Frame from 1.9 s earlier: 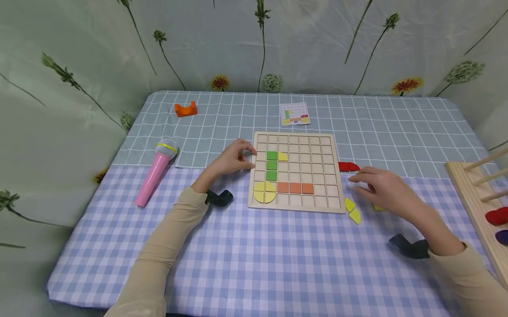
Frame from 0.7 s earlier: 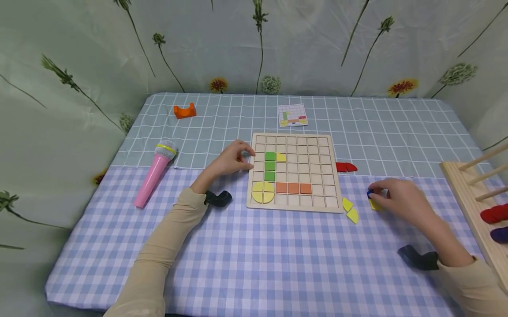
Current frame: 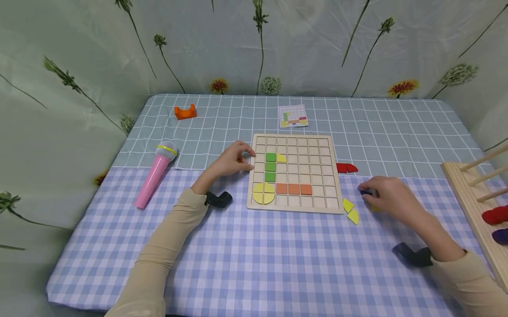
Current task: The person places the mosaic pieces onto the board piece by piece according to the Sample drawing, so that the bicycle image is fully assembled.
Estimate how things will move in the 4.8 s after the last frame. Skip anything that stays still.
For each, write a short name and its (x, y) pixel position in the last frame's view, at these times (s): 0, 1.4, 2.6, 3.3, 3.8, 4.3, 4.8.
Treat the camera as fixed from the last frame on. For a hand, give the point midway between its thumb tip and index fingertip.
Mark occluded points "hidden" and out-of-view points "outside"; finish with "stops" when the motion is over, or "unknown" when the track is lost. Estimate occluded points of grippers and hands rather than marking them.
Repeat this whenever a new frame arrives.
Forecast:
dark blue semicircle tile: (366, 192) (295, 200) (294, 197) stops
right hand: (361, 193) (289, 203) (291, 198) (331, 191) (358, 188) (374, 187) (378, 190)

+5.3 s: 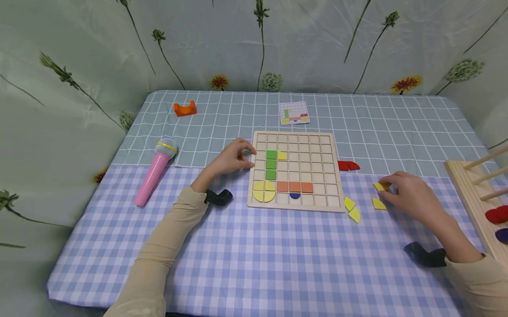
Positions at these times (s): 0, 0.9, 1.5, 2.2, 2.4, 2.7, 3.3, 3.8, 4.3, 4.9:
yellow quarter-circle tile: (380, 187) (338, 187) (331, 188) stops
right hand: (380, 190) (336, 191) (330, 192) (332, 188) (342, 188) (347, 200) (348, 206) (352, 212) (350, 220) (349, 210)

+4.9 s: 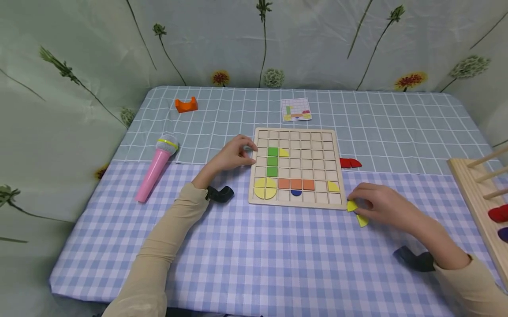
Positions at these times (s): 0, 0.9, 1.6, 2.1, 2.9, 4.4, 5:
yellow quarter-circle tile: (352, 205) (335, 189) (321, 187) stops
yellow quarter-circle tile: (362, 221) (362, 221) (362, 221) (362, 221) (362, 221) (354, 221) (341, 202)
right hand: (351, 208) (336, 194) (321, 190) (323, 190) (357, 210) (352, 226) (339, 205)

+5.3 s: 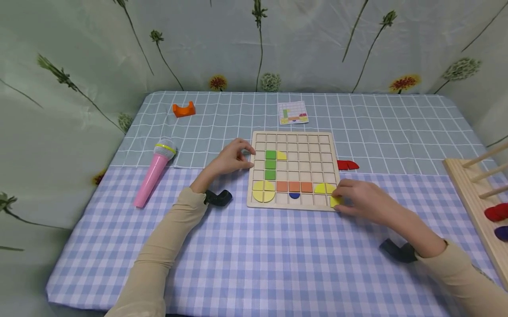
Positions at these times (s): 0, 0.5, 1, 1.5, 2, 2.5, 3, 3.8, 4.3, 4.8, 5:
yellow quarter-circle tile: (377, 203) (377, 203) (377, 203) (376, 202) (376, 202) (363, 197) (333, 199) (319, 205) (322, 205) (321, 202) (321, 201)
right hand: (334, 206) (333, 204) (362, 195) (374, 203) (375, 207) (362, 203) (332, 204) (316, 210) stops

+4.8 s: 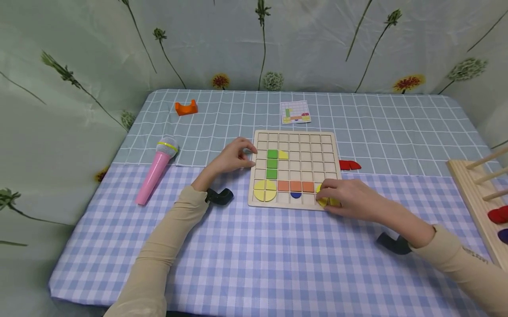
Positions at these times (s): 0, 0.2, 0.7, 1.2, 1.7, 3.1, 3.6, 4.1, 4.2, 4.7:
red quarter-circle tile: (356, 166) (356, 166) (356, 166) (356, 166) hidden (354, 164) (336, 170) (321, 175) stops
right hand: (319, 207) (320, 207) (319, 206) (326, 195) (342, 172) (353, 167) (333, 172) (319, 178) stops

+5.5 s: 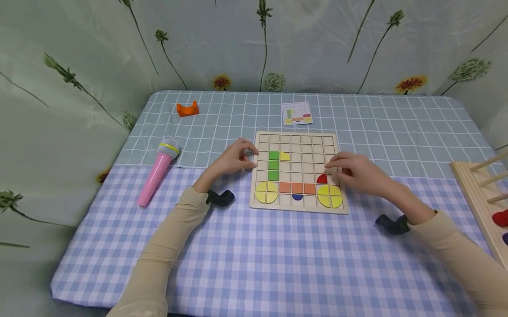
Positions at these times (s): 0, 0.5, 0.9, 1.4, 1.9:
red square tile: hidden (347, 166) (347, 167) (352, 170) (341, 178)
right hand: (328, 173) (345, 166) (347, 168) (352, 173) (341, 180)

